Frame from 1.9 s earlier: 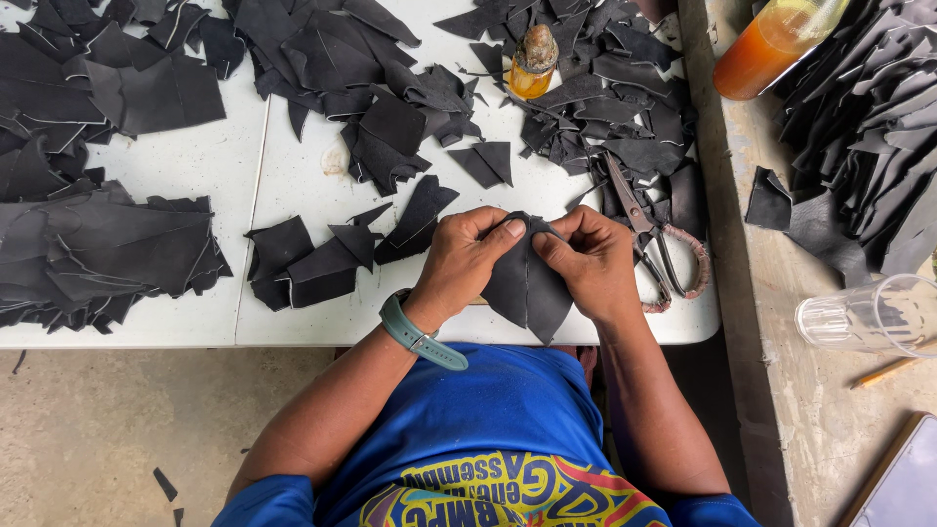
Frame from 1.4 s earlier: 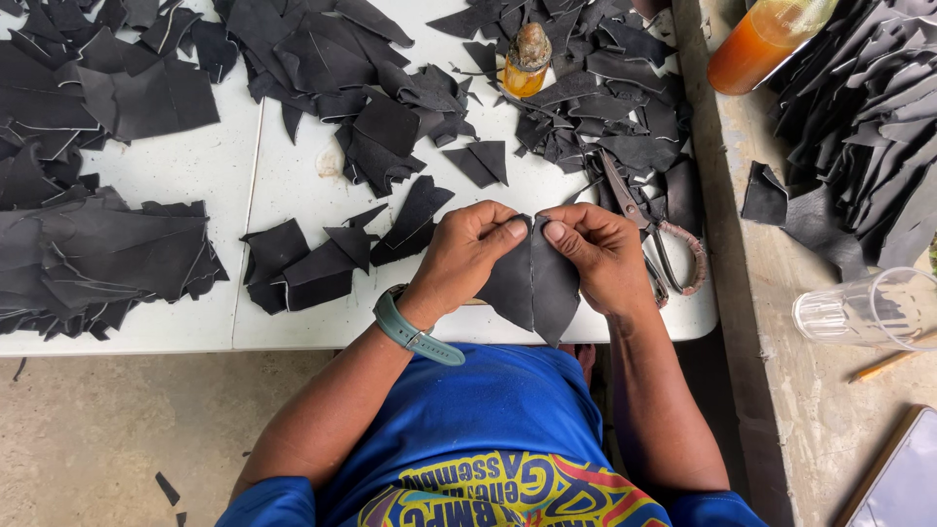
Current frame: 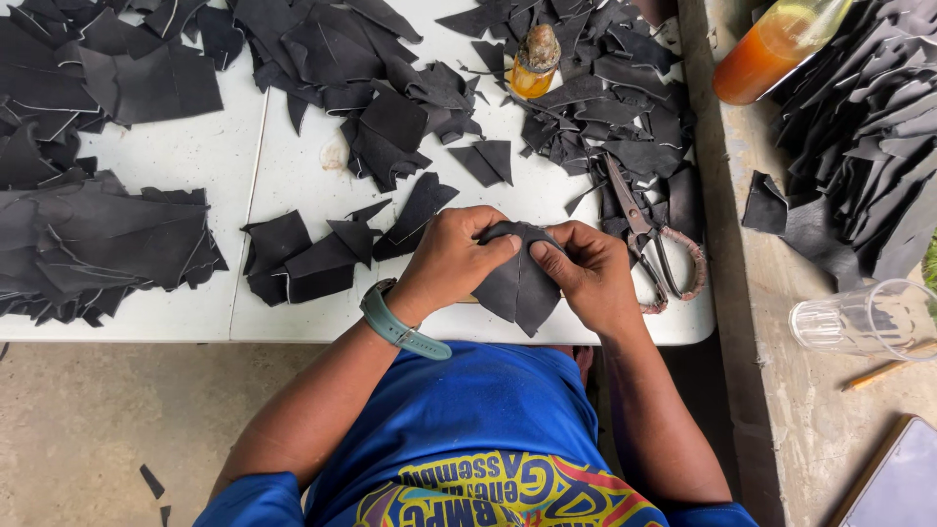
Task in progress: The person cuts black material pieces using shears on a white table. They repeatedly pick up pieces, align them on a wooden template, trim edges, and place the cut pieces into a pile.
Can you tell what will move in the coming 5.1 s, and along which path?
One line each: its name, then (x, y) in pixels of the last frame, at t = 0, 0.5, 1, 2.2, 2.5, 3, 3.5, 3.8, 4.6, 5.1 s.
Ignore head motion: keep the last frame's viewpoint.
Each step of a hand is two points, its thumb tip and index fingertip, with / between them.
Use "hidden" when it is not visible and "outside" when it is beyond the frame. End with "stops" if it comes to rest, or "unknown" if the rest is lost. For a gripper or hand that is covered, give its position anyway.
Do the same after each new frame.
metal shears with wrapped handles: (638, 224) (638, 224) (638, 224) (638, 224) (638, 224) (638, 224) (638, 224) (638, 224) (690, 235) (656, 183)
wide seamed black leather piece: (520, 275) (518, 256) (535, 242) (525, 233) (517, 230) (518, 228) (526, 253) (538, 261) (491, 221) (527, 232)
left hand: (514, 241)/(507, 237) (512, 261)/(509, 244) (524, 245)/(515, 208) (515, 265)/(508, 229) (513, 262)/(511, 230) (511, 262)/(505, 227) (510, 262)/(505, 234) (530, 244)/(535, 219) (485, 198)/(469, 169) (511, 229)/(496, 135)
right hand: (537, 247)/(534, 246) (541, 254)/(538, 240) (541, 248)/(544, 244) (525, 285)/(521, 248) (522, 251)/(524, 216) (520, 269)/(524, 229) (530, 307)/(531, 285) (574, 246)/(567, 262) (648, 278)/(667, 276) (586, 225)/(594, 225)

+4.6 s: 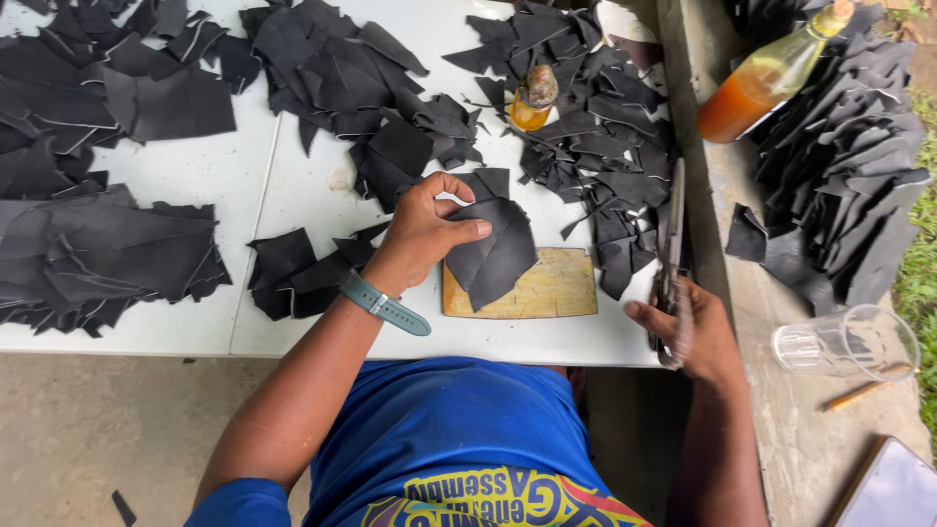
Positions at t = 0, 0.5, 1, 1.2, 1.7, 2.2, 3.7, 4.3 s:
metal shears with wrapped handles: (672, 271) (646, 221) (647, 226) (654, 236) (585, 253) (587, 257) (614, 266) (604, 264)
yellowish wooden template: (520, 284) (520, 284) (520, 284) (520, 284) (520, 284) (520, 284) (520, 284) (501, 296)
wide seamed black leather piece: (490, 250) (526, 262) (527, 263) (522, 225) (540, 181) (544, 183) (177, 188) hidden
left hand: (486, 229)/(472, 201) (514, 257)/(501, 172) (535, 290)/(559, 243) (524, 247)/(547, 207) (540, 200)/(562, 145) (554, 204)/(573, 146) (201, 189)/(146, 124) (254, 229)/(251, 200)
right hand: (633, 310)/(650, 309) (579, 257)/(586, 258) (574, 260)/(591, 255) (587, 265)/(597, 289) (546, 293)/(552, 293) (550, 283)/(551, 301) (623, 301)/(645, 280) (451, 315)/(455, 285)

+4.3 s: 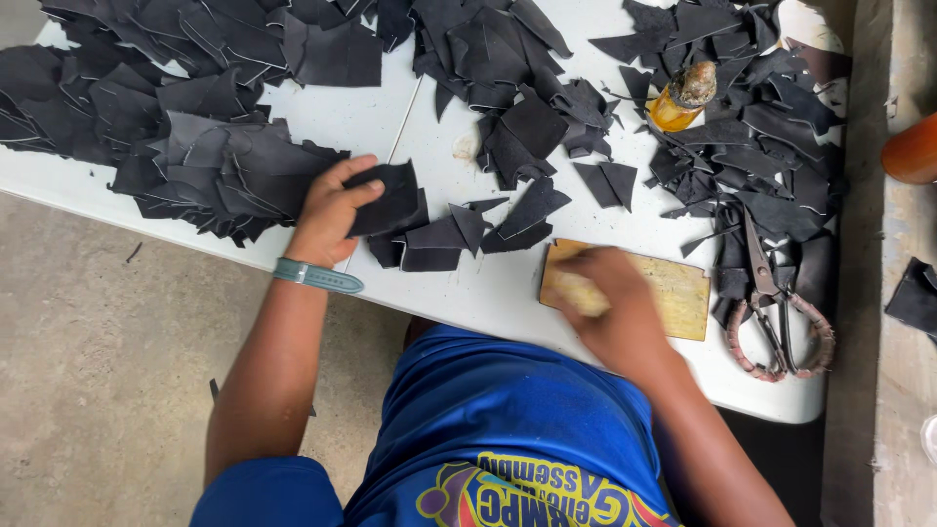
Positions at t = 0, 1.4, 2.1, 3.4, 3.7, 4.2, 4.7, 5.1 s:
yellowish wooden template: (627, 290) (606, 287) (577, 285) stops
narrow tapered black leather piece: (533, 206) (533, 206) (533, 206) (588, 209) (559, 286) (468, 226) (496, 223) (562, 266)
long angular black leather piece: hidden (526, 224) (526, 224) (526, 224) (526, 224) (526, 224) (617, 220) (608, 246)
left hand: (381, 185)/(381, 158) (464, 211)/(459, 182) (479, 224)/(479, 210) (503, 272)/(499, 260) (516, 259)/(507, 226) (467, 241)/(468, 220) (487, 235)/(483, 215) (565, 281)/(575, 264)
right hand: (555, 301)/(566, 271) (594, 303)/(595, 252) (603, 278)/(608, 267) (595, 231)/(594, 212) (592, 290)/(574, 267) (547, 233)/(563, 215) (637, 222)/(657, 200) (616, 248)/(620, 220)

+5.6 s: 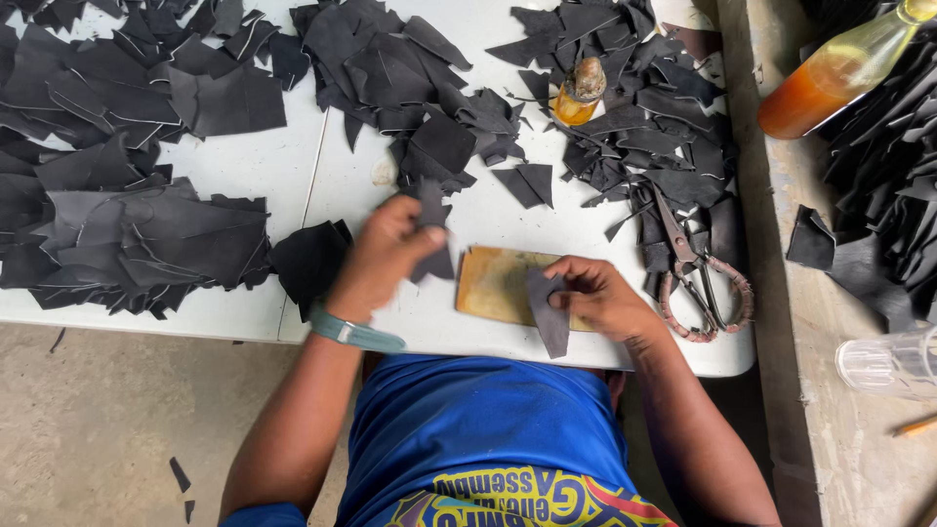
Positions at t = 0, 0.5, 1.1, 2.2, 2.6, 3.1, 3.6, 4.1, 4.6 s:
narrow tapered black leather piece: (430, 237) (505, 286) (504, 284) (498, 295) (498, 295) (500, 300) (503, 302) stops
long angular black leather piece: (549, 307) (538, 271) (531, 277) (524, 286) (524, 286) (524, 286) (529, 293) (596, 268) (540, 295)
left hand: (439, 236)/(441, 218) (507, 286)/(516, 264) (506, 281)/(513, 259) (489, 344)/(491, 308) (489, 303)/(478, 268) (491, 307)/(489, 278) (499, 324)/(498, 284) (496, 318)/(502, 281) (512, 338)/(505, 282)
right hand: (550, 300)/(543, 278) (552, 267)/(557, 237) (543, 271)/(553, 242) (552, 342)/(562, 265) (544, 350)/(557, 282) (544, 351)/(557, 281) (545, 306)/(562, 260) (627, 267)/(639, 263) (556, 274)/(558, 270)

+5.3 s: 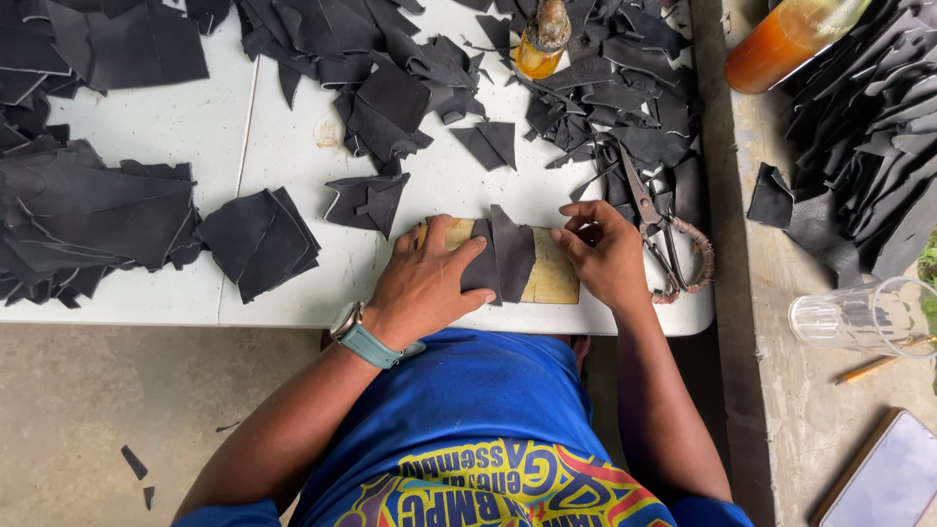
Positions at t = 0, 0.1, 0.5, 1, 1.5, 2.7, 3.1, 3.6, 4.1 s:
narrow tapered black leather piece: (482, 263) (482, 263) (484, 263) (480, 260) (478, 263) (464, 272) (485, 263) stops
long angular black leather piece: (512, 253) (512, 253) (514, 253) (512, 250) (512, 189) hidden (527, 166) stops
broad pointed black leather piece: (366, 202) (366, 202) (366, 202) (366, 202) (366, 202) (479, 192) (523, 252) (517, 242) (522, 251)
left hand: (487, 299)/(478, 240) (487, 299)/(478, 242) (490, 299)/(479, 238) (488, 297)/(477, 236) (488, 290)/(475, 229) (439, 237)/(419, 204) (484, 289)/(482, 251) stops
right hand: (550, 233)/(561, 213) (549, 249)/(562, 225) (510, 254)/(523, 217) (521, 250)/(537, 223) (524, 170)/(537, 129) (496, 192)/(510, 141) (531, 245)/(540, 228) (518, 269)/(526, 232) (530, 281)/(543, 252)

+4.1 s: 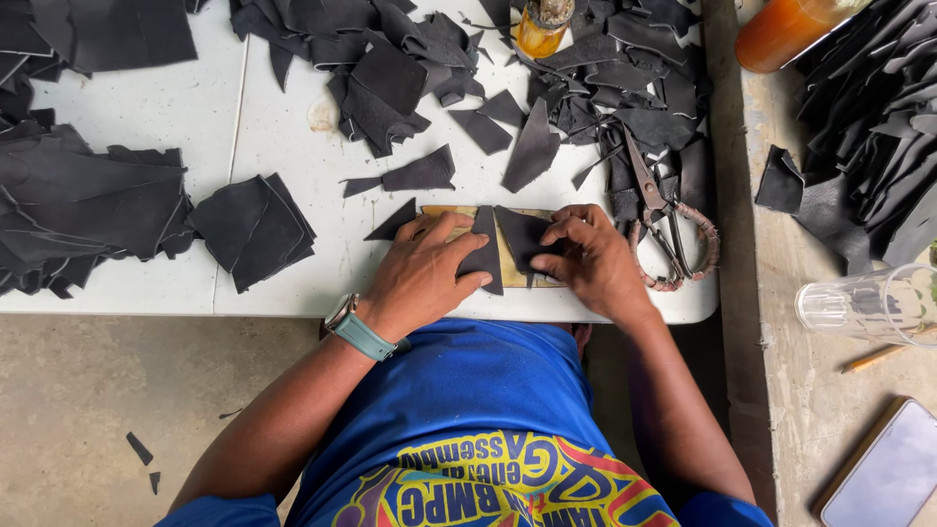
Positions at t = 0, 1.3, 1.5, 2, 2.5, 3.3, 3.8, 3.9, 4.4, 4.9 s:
broad pointed black leather piece: (524, 239) (522, 244) (519, 239) (548, 228) (520, 238) (514, 241) stops
left hand: (486, 281)/(482, 240) (486, 276)/(477, 243) (483, 276)/(476, 246) (484, 276)/(483, 232) (485, 276)/(484, 231) (483, 277)/(480, 232) (483, 277)/(485, 237) (482, 278)/(484, 241) (479, 279)/(488, 247) (476, 282)/(493, 256)
right hand: (532, 269)/(546, 240) (518, 274)/(549, 227) (533, 253)/(555, 232) (556, 249)/(561, 237) (525, 279)/(538, 237) (517, 287)/(524, 234) (519, 281)/(539, 242) (520, 280)/(538, 241) (515, 290)/(530, 249) (527, 281)/(529, 246)

